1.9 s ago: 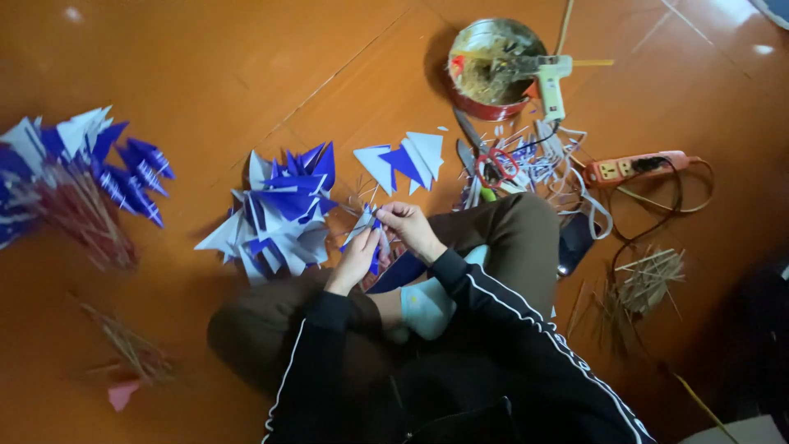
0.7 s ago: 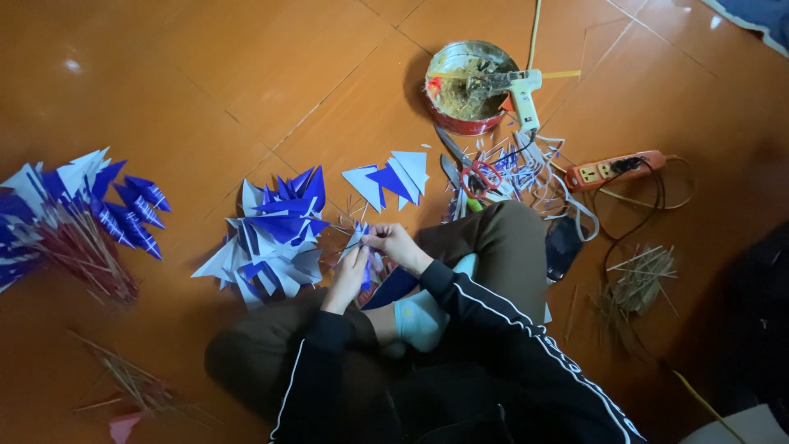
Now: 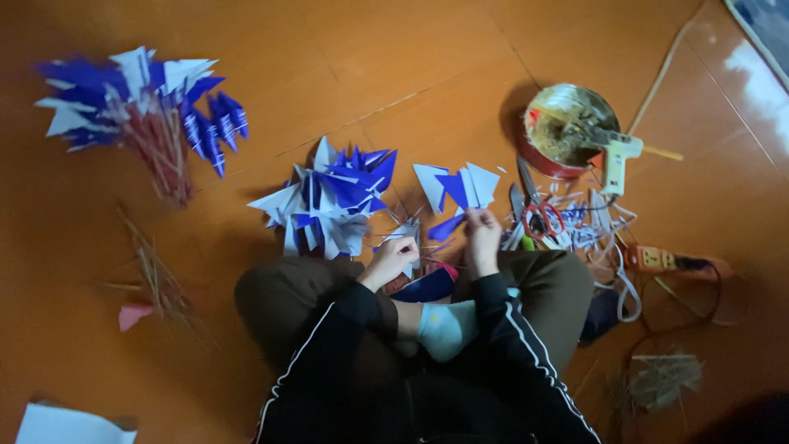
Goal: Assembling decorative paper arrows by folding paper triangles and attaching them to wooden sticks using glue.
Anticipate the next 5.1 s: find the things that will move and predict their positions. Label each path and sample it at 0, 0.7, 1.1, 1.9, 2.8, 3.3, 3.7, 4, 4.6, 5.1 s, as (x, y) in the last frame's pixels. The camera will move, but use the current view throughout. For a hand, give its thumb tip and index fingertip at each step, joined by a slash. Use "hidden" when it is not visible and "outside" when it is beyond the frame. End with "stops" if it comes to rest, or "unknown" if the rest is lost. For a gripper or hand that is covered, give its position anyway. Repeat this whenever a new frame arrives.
blue and white paper triangle: (446, 227) (399, 221) (394, 222) (403, 228) (406, 228) (410, 220) (314, 222) stops
blue and white paper triangle: hidden hidden hidden hidden hidden hidden hidden hidden (403, 236) (392, 215)
left hand: (421, 257)/(415, 260) (399, 223)/(399, 220) (397, 214)/(396, 215) (399, 224)/(397, 219) (400, 229)/(397, 221) (393, 231)/(393, 220) (286, 226)/(285, 219) (288, 211)/(288, 210) (390, 241)/(378, 255) (393, 223)/(390, 222)
right hand: (468, 207)/(468, 217) (410, 238)/(410, 237) (411, 242)/(413, 241) (402, 251)/(414, 250) (419, 232)/(417, 231) (429, 229)/(428, 225) (339, 232)/(339, 219) (371, 219)/(371, 214) (409, 237)/(413, 245) (405, 229)/(412, 240)

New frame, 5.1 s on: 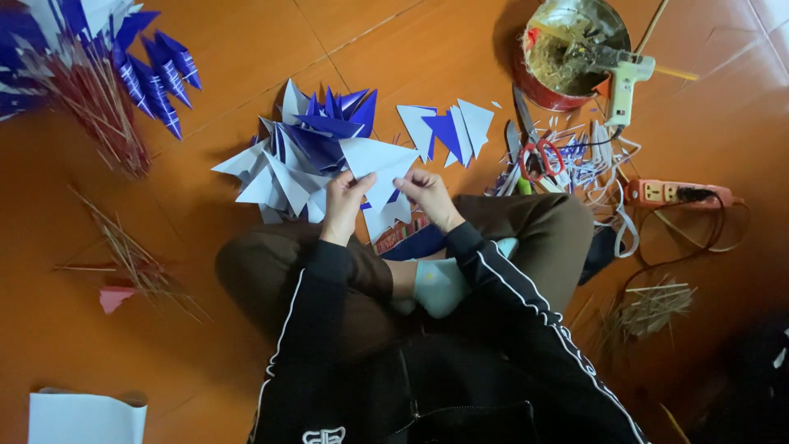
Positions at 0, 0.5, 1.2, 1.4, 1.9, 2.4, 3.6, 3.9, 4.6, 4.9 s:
blue and white paper triangle: (377, 166) (381, 181) (388, 208) (386, 217) (386, 217) (392, 208) (413, 193) (408, 184) (401, 219) (393, 224)
left hand: (379, 175)/(375, 174) (384, 176)/(364, 198) (366, 198)/(377, 200) (391, 196)/(397, 190) (397, 198)/(399, 195) (396, 187)/(395, 183) (394, 193)/(397, 191) (393, 181)/(388, 166) (390, 246)/(413, 203) (410, 208)/(406, 227)
right hand: (392, 181)/(402, 192) (415, 171)/(415, 169) (423, 181)/(417, 188) (416, 188)/(412, 200) (414, 189)/(408, 201) (408, 185)/(409, 185) (428, 160)/(438, 175) (433, 163)/(436, 169) (433, 198)/(427, 203) (423, 202)/(415, 211)

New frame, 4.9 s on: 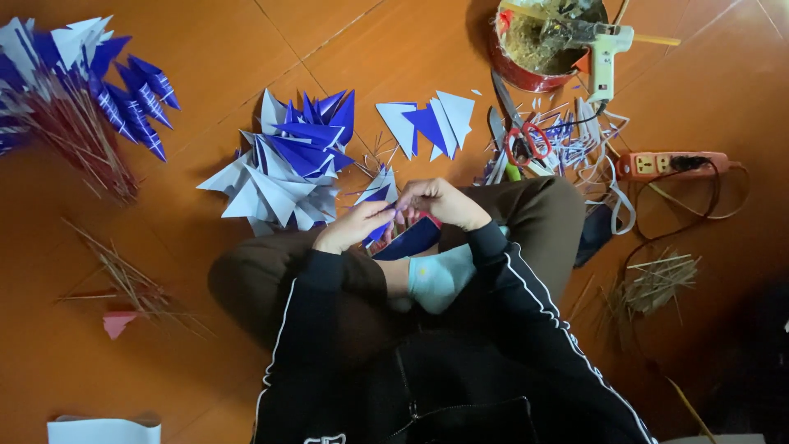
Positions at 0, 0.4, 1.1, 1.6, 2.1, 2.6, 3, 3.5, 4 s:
blue and white paper triangle: (380, 227) (389, 207) (391, 210) (395, 199) (396, 207) (390, 217) (411, 188) (381, 181) (372, 179)
left hand: (396, 209)/(394, 228) (401, 201)/(400, 204) (400, 195)/(403, 213) (401, 195)/(402, 216) (401, 202)/(405, 222) (395, 199)/(391, 199) (399, 207)/(398, 211) (380, 183)/(381, 186) (365, 172)/(368, 174)
right hand: (407, 202)/(400, 212) (392, 181)/(396, 191) (396, 176)/(398, 189) (400, 173)/(402, 187) (446, 151)/(438, 155) (391, 186)/(397, 196) (433, 155)/(433, 167) (405, 173)/(403, 170) (386, 195)/(389, 183)

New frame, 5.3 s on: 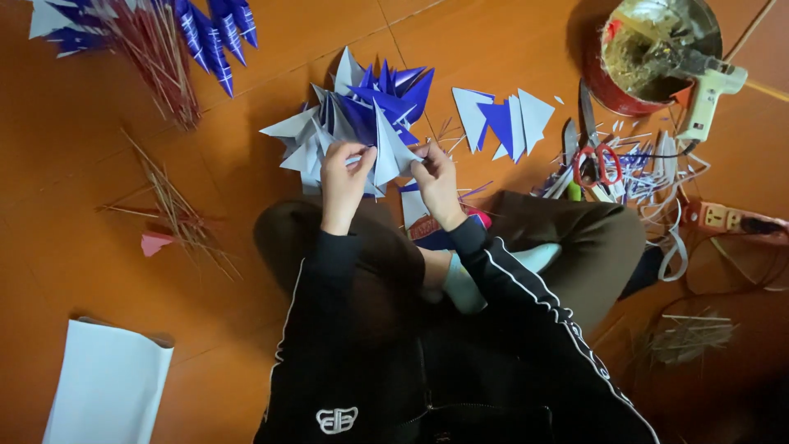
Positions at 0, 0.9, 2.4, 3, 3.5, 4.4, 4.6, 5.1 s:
blue and white paper triangle: (388, 150) (351, 147) (345, 139) (345, 139) (345, 139) (345, 139) (345, 139) hidden
stack of paper triangles: (470, 113) (470, 113) (444, 160) (434, 175) (436, 176) (437, 173) (436, 174) (435, 162)
left hand: (377, 148)/(368, 151) (330, 137)/(327, 141) (433, 174)/(431, 151) (418, 164)/(424, 172) (427, 162)/(432, 170) (430, 156)/(430, 168) (422, 156)/(425, 150) (422, 173)/(421, 154)
right hand: (418, 166)/(413, 161) (383, 147)/(382, 132) (473, 160)/(469, 158) (443, 186)/(448, 190) (442, 188)/(443, 178) (444, 185)/(444, 175) (445, 184)/(444, 174) (445, 175)/(454, 149)

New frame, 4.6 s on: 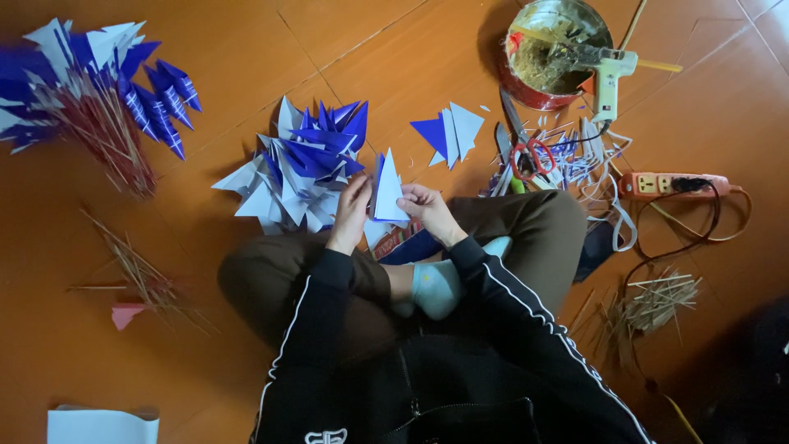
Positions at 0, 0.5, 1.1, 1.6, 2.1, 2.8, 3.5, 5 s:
stack of paper triangles: (387, 192) (385, 181) (415, 187) (408, 179) (373, 180) (377, 197) (380, 194) (376, 199)
red-handled scissors: (526, 148) (526, 148) (526, 148) (526, 148) (526, 148) (526, 148) (526, 148) (404, 201)
left hand: (370, 178)/(372, 173) (376, 195)/(372, 177) (353, 182)/(346, 164) (341, 176)/(336, 161) (372, 194)/(372, 183) (371, 177)/(371, 169) (380, 181)/(373, 174) (369, 173)/(367, 171)
right hand: (398, 201)/(396, 191) (395, 192)/(399, 167) (409, 188)/(414, 185) (413, 190)/(414, 186) (386, 201)/(384, 195) (378, 210)/(390, 197) (383, 202)/(388, 200) (402, 215)/(399, 210)

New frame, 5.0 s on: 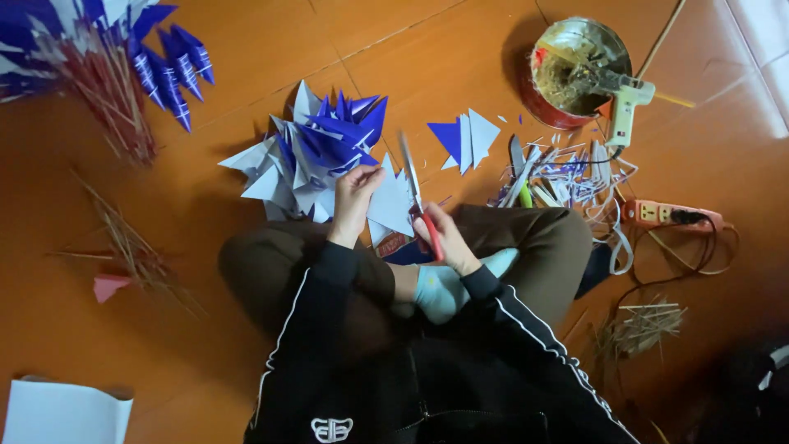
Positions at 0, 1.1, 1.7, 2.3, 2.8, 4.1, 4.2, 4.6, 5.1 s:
stack of paper triangles: (390, 201) (387, 201) (389, 196) (400, 202) (395, 202) (394, 213) (393, 213) (405, 202) (393, 210)
red-handled scissors: (420, 207) (410, 221) (414, 216) (536, 154) stops
blue paper triangle: hidden hidden hidden hidden hidden hidden hidden (448, 180) (466, 194)
left hand: (386, 174)/(383, 172) (384, 171)/(383, 174) (385, 171)/(385, 173) (388, 176)/(389, 171) (396, 179)/(397, 175) (395, 181)/(400, 183) (397, 182)/(402, 184) (396, 193)/(398, 183) (464, 181)/(463, 178)
right hand: (413, 220)/(410, 215) (402, 230)/(402, 227) (404, 228)/(409, 224) (434, 193)/(430, 195) (403, 204)/(412, 220) (398, 205)/(408, 197) (401, 202)/(409, 198) (466, 182)/(462, 179) (468, 183)/(469, 189)

